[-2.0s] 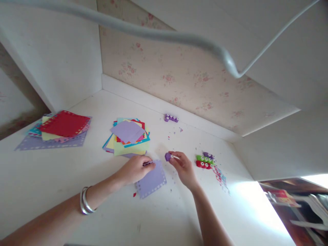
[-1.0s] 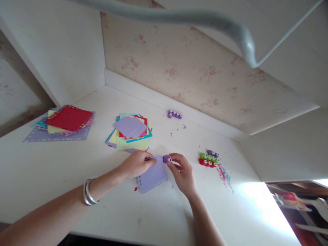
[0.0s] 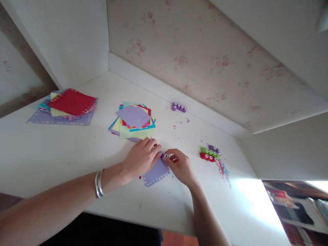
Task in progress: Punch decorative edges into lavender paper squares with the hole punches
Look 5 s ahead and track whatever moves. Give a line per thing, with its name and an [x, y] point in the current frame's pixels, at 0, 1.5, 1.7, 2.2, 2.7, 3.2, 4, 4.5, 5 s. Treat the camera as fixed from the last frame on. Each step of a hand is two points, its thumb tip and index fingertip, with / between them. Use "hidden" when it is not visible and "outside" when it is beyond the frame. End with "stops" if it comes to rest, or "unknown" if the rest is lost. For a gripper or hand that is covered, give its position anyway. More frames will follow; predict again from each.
lavender paper square with punched edges: [155, 170] [159, 167] [160, 168] [161, 163] [162, 163] [163, 163] [159, 162] [157, 167] [157, 167]
small purple hole punch: [165, 156] [166, 160] [167, 160] [177, 166] [186, 158] [211, 146] stops
small purple hole punch: [174, 108] [174, 108] [174, 108] [174, 108] [174, 108] [174, 108] [174, 109] [179, 131] [171, 153]
left hand: [161, 155]/[159, 153] [157, 165]/[163, 157] [157, 165]/[163, 157] [157, 165]/[163, 159] [159, 164]/[164, 158] [159, 164]/[165, 158] [157, 157]/[160, 149] [160, 153]/[159, 156] [162, 151]/[157, 159]
right hand: [166, 158]/[165, 155] [167, 158]/[166, 159] [167, 158]/[164, 160] [181, 163]/[177, 162] [192, 160]/[188, 156] [217, 148]/[208, 147] [175, 112]/[172, 107] [180, 132]/[178, 129] [173, 154]/[173, 150]

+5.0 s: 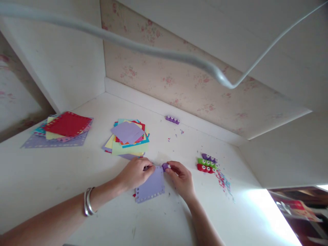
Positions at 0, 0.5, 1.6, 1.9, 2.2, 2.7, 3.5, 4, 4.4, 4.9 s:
lavender paper square with punched edges: [151, 184] [149, 183] [147, 189] [146, 191] [145, 190] [147, 192] [155, 191] stops
small purple hole punch: [166, 167] [165, 167] [160, 171] [158, 171] [157, 172] [156, 173] [156, 175] stops
left hand: [155, 165]/[151, 174] [154, 165]/[149, 175] [154, 168]/[156, 171] [155, 168]/[153, 175] [154, 167]/[153, 175] [154, 167]/[155, 168] [155, 189]/[156, 173] [156, 190]/[155, 175] [156, 191]/[155, 176] [156, 190]/[154, 173]
right hand: [167, 168]/[167, 163] [167, 169]/[167, 166] [163, 174]/[163, 170] [161, 175]/[161, 171] [161, 176]/[160, 172] [158, 177]/[158, 172] [162, 173]/[159, 173] [159, 173]/[158, 173] [158, 173]/[158, 174] [158, 174]/[161, 177]

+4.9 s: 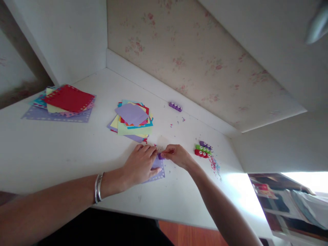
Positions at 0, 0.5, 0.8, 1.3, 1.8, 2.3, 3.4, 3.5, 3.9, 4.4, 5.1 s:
lavender paper square with punched edges: [157, 168] [157, 166] [156, 167] [154, 164] [153, 165] [153, 164] [83, 117] [74, 111] [70, 99] stops
small purple hole punch: [161, 156] [173, 157] [174, 156] [201, 142] stops
right hand: [162, 155]/[164, 158] [175, 154]/[173, 154] [174, 157]/[173, 153] [202, 144]/[199, 141] [205, 139]/[203, 138] [205, 136]/[203, 140] [183, 159]/[178, 154] [185, 163]/[179, 160] [183, 164]/[177, 162] stops

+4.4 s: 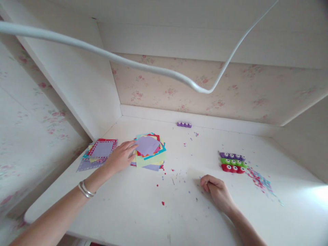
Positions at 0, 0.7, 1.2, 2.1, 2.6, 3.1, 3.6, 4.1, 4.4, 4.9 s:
plain lavender paper square: [147, 146] [147, 146] [147, 149] [168, 172] [169, 172] [170, 170] [173, 182] [174, 188] [168, 194] [173, 194]
small purple hole punch: [190, 125] [190, 125] [190, 125] [190, 125] [188, 124] [193, 128] [194, 158] [191, 170] [187, 172] [184, 175]
left hand: [135, 154]/[138, 147] [135, 156]/[142, 156] [139, 138]/[139, 134] [157, 165]/[157, 163] [165, 183]/[166, 173] [164, 178]/[168, 177] [169, 181]/[171, 179] [178, 181]/[177, 169] [176, 178]/[175, 179] [176, 173]/[179, 176]
right hand: [210, 189]/[202, 188] [208, 188]/[200, 187] [207, 188]/[200, 187] [186, 130]/[186, 126] [187, 127]/[184, 121] [192, 128]/[191, 127] [197, 159]/[194, 155] [192, 174]/[190, 168] [188, 176]/[185, 169] [185, 181]/[182, 173]

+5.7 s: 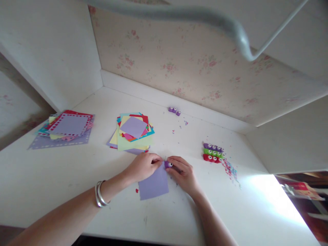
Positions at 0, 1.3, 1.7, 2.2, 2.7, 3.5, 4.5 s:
plain lavender paper square: [154, 182] [155, 182] [161, 179] stops
small purple hole punch: [168, 164] [167, 165] [167, 165] [165, 166] [164, 165] [165, 166] [178, 167]
left hand: [161, 162]/[165, 163] [162, 161]/[163, 162] [159, 190]/[162, 174] [161, 190]/[161, 173] [161, 191]/[161, 174] [161, 190]/[162, 175] [159, 186]/[162, 175]
right hand: [168, 169]/[166, 161] [167, 170]/[165, 162] [172, 163]/[167, 162] [169, 165]/[166, 163] [167, 164]/[166, 164] [166, 165]/[169, 167] [180, 168]/[176, 167]

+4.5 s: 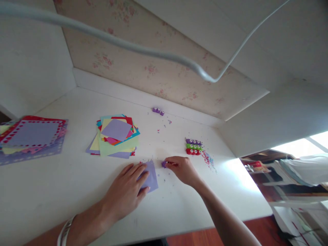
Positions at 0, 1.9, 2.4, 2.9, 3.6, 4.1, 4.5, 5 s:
plain lavender paper square: [150, 177] [147, 170] [144, 170] [138, 173] [142, 175] stops
small purple hole punch: [165, 164] [198, 138] stops
small purple hole punch: [162, 113] [162, 113] [162, 130] [158, 156] [156, 159] [156, 160] stops
left hand: [148, 185]/[150, 174] [143, 178]/[148, 168] [140, 171]/[140, 156] [137, 170]/[138, 156] [142, 163]/[142, 163] [141, 165]/[142, 165] stops
right hand: [167, 164]/[163, 164] [166, 117]/[162, 111] [163, 131]/[162, 129] [159, 161]/[157, 153] [159, 163]/[155, 156] stops

